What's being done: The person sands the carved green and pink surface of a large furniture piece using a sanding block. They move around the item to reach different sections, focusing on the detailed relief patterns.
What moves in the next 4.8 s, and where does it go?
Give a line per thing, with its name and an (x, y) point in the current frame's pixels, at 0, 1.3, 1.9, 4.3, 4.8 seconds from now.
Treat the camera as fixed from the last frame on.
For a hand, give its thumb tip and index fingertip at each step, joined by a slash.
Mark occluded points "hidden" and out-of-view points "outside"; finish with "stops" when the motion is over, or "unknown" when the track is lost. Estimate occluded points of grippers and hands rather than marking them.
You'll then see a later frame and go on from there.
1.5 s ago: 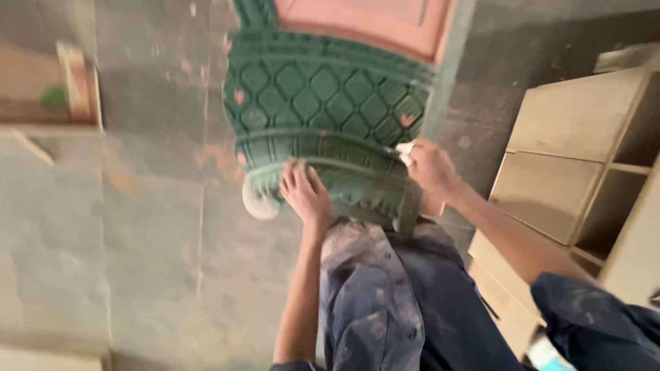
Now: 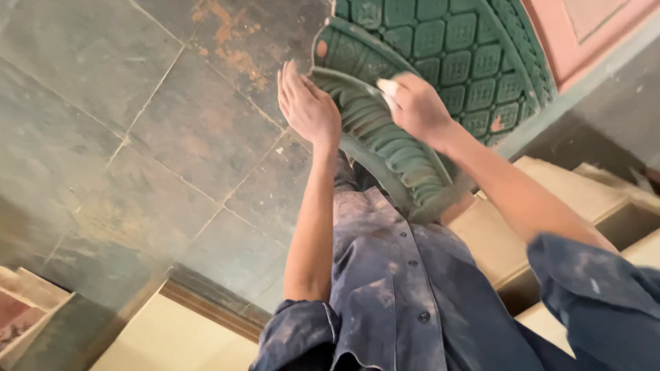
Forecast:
small dark gray sanding pad: (384, 91) (474, 165) (446, 123) (358, 49) (439, 132)
left hand: (300, 75)/(287, 60) (304, 77)/(293, 64) (317, 73)/(306, 65) (326, 82)/(315, 69) (434, 125)/(426, 124)
right hand: (378, 91)/(364, 75) (467, 161)/(471, 152) (441, 117)/(442, 108) (395, 75)/(394, 66) (434, 134)/(450, 111)

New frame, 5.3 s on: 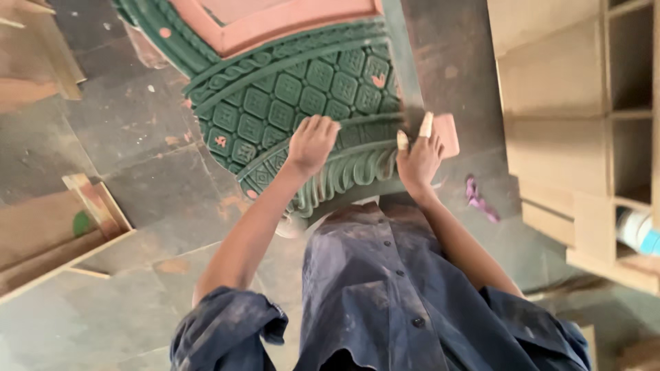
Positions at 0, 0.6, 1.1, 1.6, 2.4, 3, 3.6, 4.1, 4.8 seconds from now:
small dark gray sanding pad: (365, 128) (371, 129) (356, 126) (386, 119) (370, 115) (384, 117) (341, 129) (287, 135) (363, 135)
left hand: (334, 137)/(339, 129) (357, 136)/(360, 131) (364, 133)/(368, 130) (372, 129)/(380, 121) (379, 126)/(370, 108) (394, 148)/(399, 119) (363, 156)/(361, 127) (319, 154)/(308, 128) (387, 151)/(371, 124)
right hand: (401, 128)/(434, 105) (397, 138)/(426, 120) (401, 139)/(425, 121) (407, 142)/(428, 124) (404, 142)/(424, 126) (409, 142)/(426, 127) (410, 142)/(423, 126) (409, 135)/(425, 119) (408, 136)/(426, 121)

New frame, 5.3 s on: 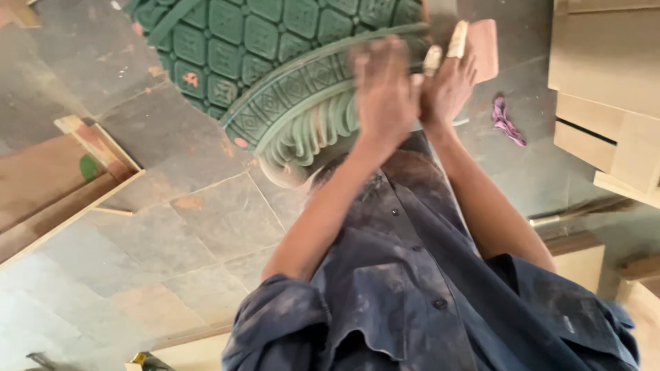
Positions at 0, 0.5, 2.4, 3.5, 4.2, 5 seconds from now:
small dark gray sanding pad: (375, 56) (343, 67) (245, 72) (234, 93) (231, 98) (297, 63)
left hand: (398, 76)/(378, 43) (379, 84)/(360, 49) (258, 83)/(241, 68) (232, 108)/(233, 86) (243, 136)/(250, 95) (283, 76)/(306, 59)

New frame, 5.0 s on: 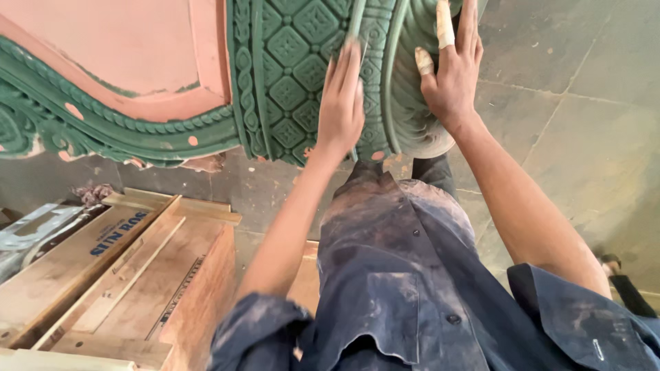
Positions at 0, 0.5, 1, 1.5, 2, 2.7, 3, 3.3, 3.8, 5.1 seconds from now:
small dark gray sanding pad: (356, 52) (353, 52) (339, 95) (365, 88) (384, 99) (374, 116) (375, 125) (364, 128) (373, 128) (379, 133)
left hand: (358, 74)/(358, 39) (353, 81)/(352, 48) (328, 106)/(329, 85) (367, 100)/(360, 81) (402, 110)/(376, 100) (392, 128)/(363, 115) (374, 126)/(377, 127) (366, 142)/(373, 131) (372, 143)/(366, 133) (394, 138)/(388, 134)
right hand: (421, 50)/(446, 4) (424, 48)/(450, 0) (422, 26)/outside (376, 79)/(353, 65) (393, 93)/(373, 85) (396, 115)/(363, 102) (373, 111)/(369, 114) (370, 106)/(357, 105) (382, 104)/(360, 99) (386, 124)/(367, 120)

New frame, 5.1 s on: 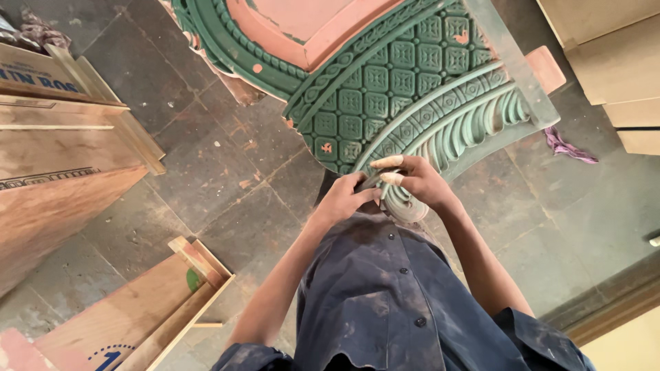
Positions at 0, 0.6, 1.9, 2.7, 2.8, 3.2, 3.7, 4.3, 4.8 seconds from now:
small dark gray sanding pad: (373, 181) (354, 171) (363, 156) (389, 130) (415, 107) (391, 122) (419, 104) (449, 83) (468, 81)
left hand: (379, 192)/(373, 189) (354, 183)/(347, 166) (368, 164)/(364, 160) (387, 141)/(391, 135) (406, 126)/(414, 116) (388, 136)/(398, 120) (418, 111)/(425, 101) (443, 94)/(450, 85) (455, 99)/(473, 77)
right hand: (385, 178)/(375, 167) (373, 162)/(369, 156) (417, 146)/(425, 135) (411, 150)/(421, 137) (410, 151)/(421, 136) (404, 153)/(418, 139) (400, 154)/(414, 140) (398, 153)/(413, 139) (397, 155)/(407, 147)

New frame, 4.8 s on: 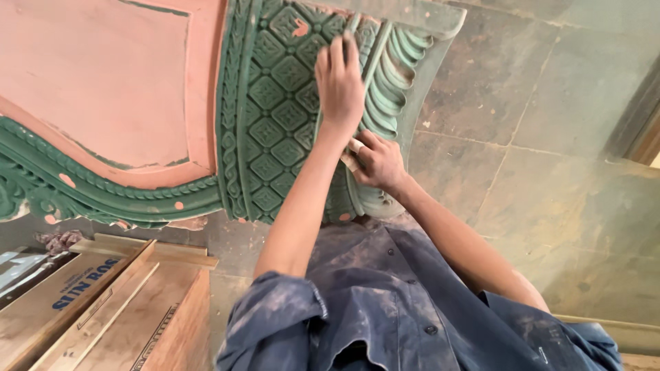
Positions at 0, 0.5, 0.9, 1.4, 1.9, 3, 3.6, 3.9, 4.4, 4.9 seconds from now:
small dark gray sanding pad: (345, 38) (355, 21) (357, 19) (332, 67) (316, 143) (340, 220) (303, 145) (323, 207) (328, 200) (330, 183)
left hand: (350, 63)/(346, 32) (351, 47)/(347, 33) (358, 38)/(355, 17) (332, 89)/(326, 70) (324, 156)/(314, 144) (348, 227)/(333, 217) (352, 141)/(316, 128) (363, 185)/(328, 173) (366, 190)/(331, 175) (367, 188)/(338, 164)
right hand: (345, 157)/(347, 143) (347, 158)/(347, 144) (349, 156)/(347, 143) (353, 138)/(348, 128) (355, 129)/(346, 115) (359, 119)/(350, 107) (361, 123)/(350, 111) (361, 127)/(350, 116) (361, 128)/(349, 116) (365, 126)/(354, 113)

